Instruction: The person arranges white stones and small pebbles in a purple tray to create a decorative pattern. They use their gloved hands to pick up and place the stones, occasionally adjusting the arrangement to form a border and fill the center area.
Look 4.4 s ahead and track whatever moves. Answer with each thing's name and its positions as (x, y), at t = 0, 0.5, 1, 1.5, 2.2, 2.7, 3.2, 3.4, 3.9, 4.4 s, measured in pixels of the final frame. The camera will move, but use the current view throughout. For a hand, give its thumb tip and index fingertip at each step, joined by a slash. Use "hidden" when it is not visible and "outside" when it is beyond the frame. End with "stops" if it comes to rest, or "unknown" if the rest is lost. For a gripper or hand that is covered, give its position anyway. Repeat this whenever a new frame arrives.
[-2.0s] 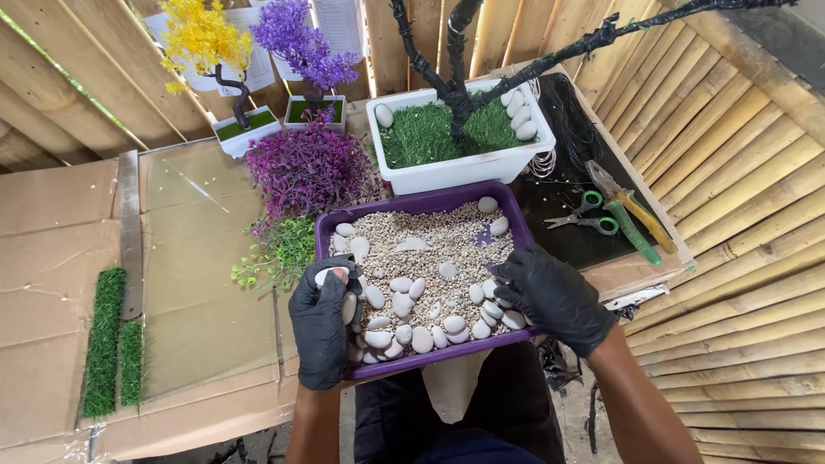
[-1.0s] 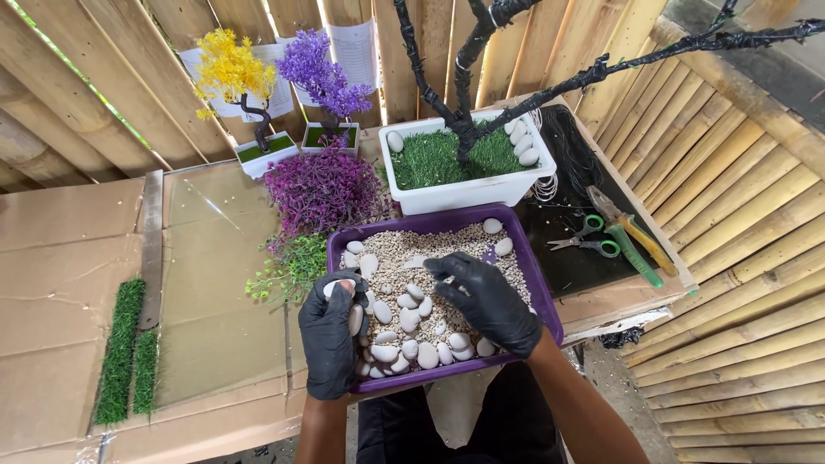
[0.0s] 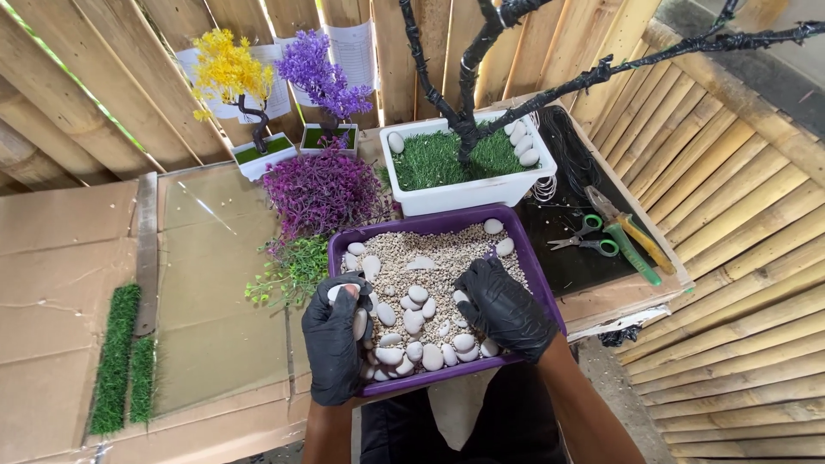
oval white stone: (460, 298) (437, 289) (411, 280) (383, 283) stops
small white stone: hidden hidden hidden hidden (509, 275) (470, 237) stops
small white stone: hidden hidden hidden hidden hidden (510, 316) (507, 266) (501, 252) stops
right hand: (460, 297)/(460, 289) (450, 296)/(435, 285) (420, 287)/(413, 257) (489, 325)/(490, 316) (498, 276)/(492, 269) (509, 305)/(523, 323) (507, 269)/(516, 263) (537, 266)/(527, 266) (521, 336)/(503, 300) (494, 296)/(490, 269)

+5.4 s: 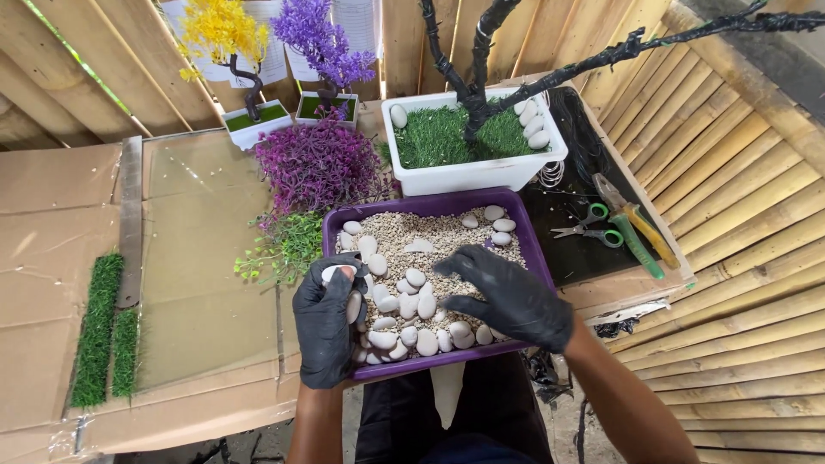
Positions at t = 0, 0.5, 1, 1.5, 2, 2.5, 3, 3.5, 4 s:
oval white stone: hidden hidden hidden hidden hidden hidden (481, 302) (489, 280) (485, 220)
left hand: (354, 268)/(356, 270) (352, 268)/(355, 272) (351, 267)/(357, 268) (353, 265)/(360, 268) (348, 267)/(357, 270) (349, 270)/(357, 270) (347, 270)/(357, 271) (344, 269)/(358, 271) (336, 266)/(359, 271)
right hand: (440, 303)/(440, 277) (487, 336)/(487, 314) (475, 328)/(461, 309) (469, 326)/(456, 321) (471, 313)/(474, 327) (453, 337)/(469, 326) (478, 303)/(476, 301) (487, 283)/(488, 277) (509, 249)/(506, 236)

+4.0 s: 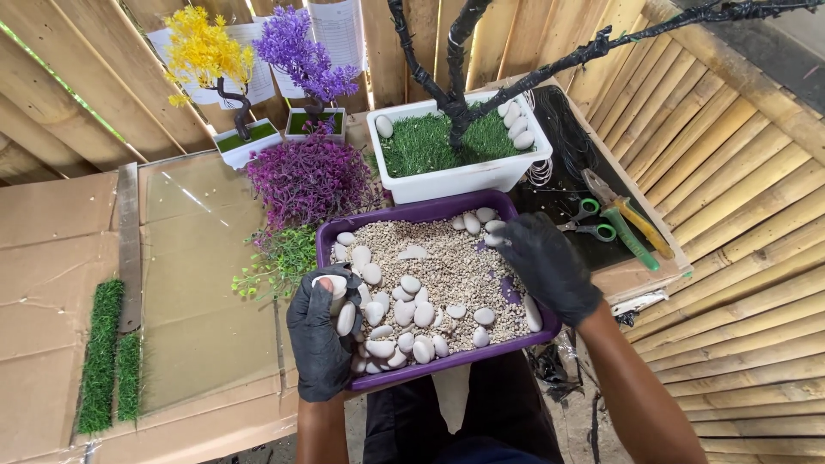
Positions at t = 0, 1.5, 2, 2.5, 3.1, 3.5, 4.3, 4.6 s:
handful of white stones: (338, 299) (417, 250) hidden hidden hidden hidden hidden hidden
large white stone: (412, 253) hidden hidden hidden hidden (415, 252) (467, 255) (467, 255)
left hand: (325, 278)/(349, 282) (434, 256)/(435, 244) (482, 223)/(486, 208) (414, 237)/(419, 224) (400, 265)/(400, 262) (372, 276)/(370, 275) (362, 269)/(361, 253) (404, 296)/(409, 281)
right hand: (498, 250)/(495, 238) (511, 268)/(512, 255) (507, 271)/(505, 259) (471, 265)/(468, 255) (418, 253)/(425, 244) (418, 262)/(421, 250) (462, 315)/(462, 307) (440, 328)/(444, 313)

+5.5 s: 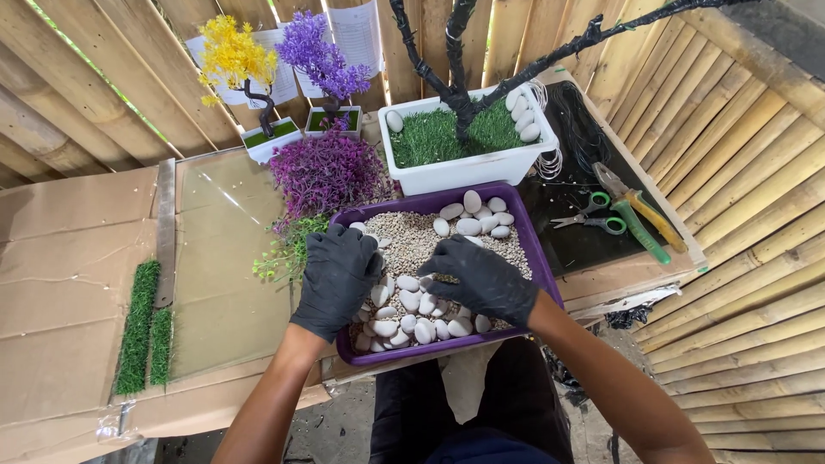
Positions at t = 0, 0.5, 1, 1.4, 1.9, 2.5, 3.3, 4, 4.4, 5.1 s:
left hand: (379, 258)/(371, 252) (378, 264)/(372, 254) (412, 321)/(413, 304) (418, 315)/(409, 303) (413, 315)/(410, 299) (390, 266)/(382, 265) (439, 322)/(428, 306) (409, 313)/(405, 294) (426, 336)/(409, 330) (411, 314)/(410, 303)
right hand: (427, 291)/(427, 279) (407, 288)/(406, 274) (426, 271)/(424, 263) (438, 295)/(428, 290) (448, 305)/(451, 298) (465, 316)/(467, 306) (463, 325)/(449, 308) (466, 329)/(461, 325) (460, 329)/(443, 324) (436, 336)/(440, 325)

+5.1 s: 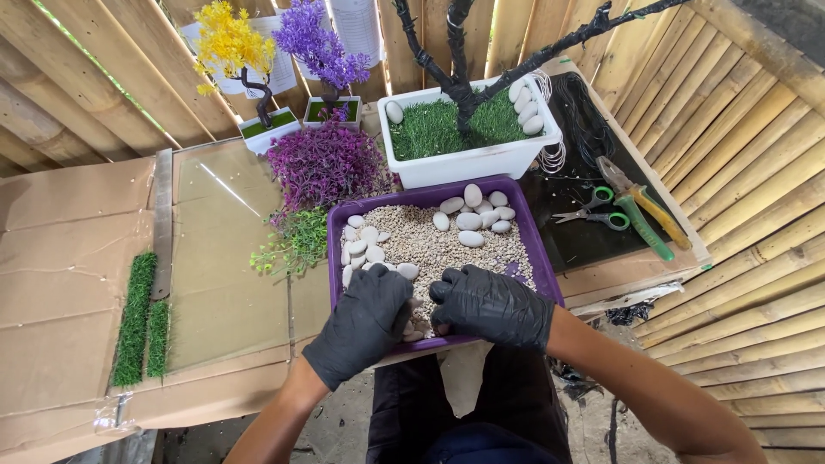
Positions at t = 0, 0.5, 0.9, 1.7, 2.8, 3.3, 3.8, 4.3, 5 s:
oval white stone: hidden (469, 263) (511, 243) stops
small white stone: hidden hidden hidden (417, 299) (494, 246) stops
rounded white stone: hidden hidden hidden hidden hidden hidden (432, 306) (431, 308) (478, 281)
left hand: (408, 309)/(407, 298) (388, 300)/(379, 258) (404, 324)/(397, 315) (381, 322)/(384, 335) (407, 320)/(398, 309) (404, 328)/(406, 311) (394, 320)/(380, 298) (389, 332)/(384, 302) (407, 336)/(391, 300)
right hand: (433, 330)/(438, 319) (471, 270)/(468, 264) (428, 310)/(422, 304) (414, 302)/(411, 295) (422, 317)/(419, 314) (434, 324)/(421, 299) (431, 311)/(425, 297) (425, 307)/(428, 300) (488, 251)/(483, 233)

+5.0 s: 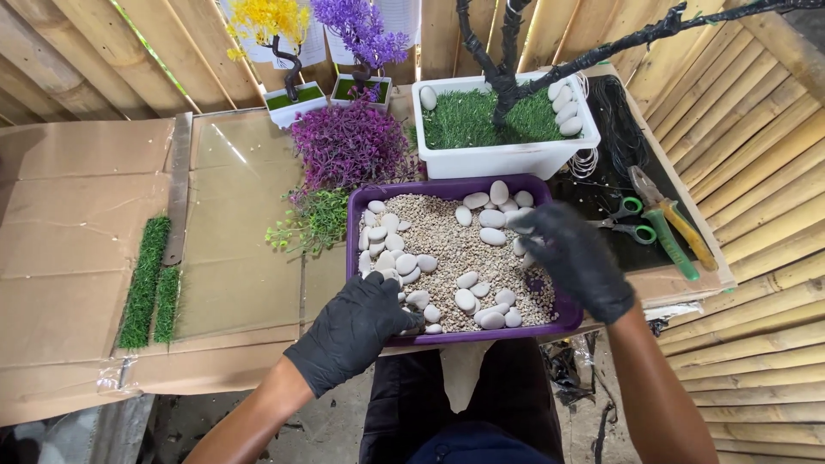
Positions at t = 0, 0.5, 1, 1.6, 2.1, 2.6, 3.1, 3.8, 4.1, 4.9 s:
rounded white stone: (500, 283) (535, 267) stops
left hand: (421, 331)/(408, 293) (410, 313)/(410, 298) (417, 327)/(407, 317) (383, 313)/(376, 291) (384, 338)/(371, 325) (386, 328)/(382, 321) (371, 330)/(369, 317) (378, 319)/(370, 313) (368, 303)/(361, 294) (381, 313)/(372, 297)
right hand: (513, 253)/(509, 234) (433, 315)/(443, 301) (439, 320)/(446, 308) (446, 322)/(435, 302) (397, 336)/(402, 314) (391, 324)/(388, 303) (384, 324)/(379, 287) (373, 337)/(383, 315) (390, 332)/(379, 313) (388, 314)/(390, 295)

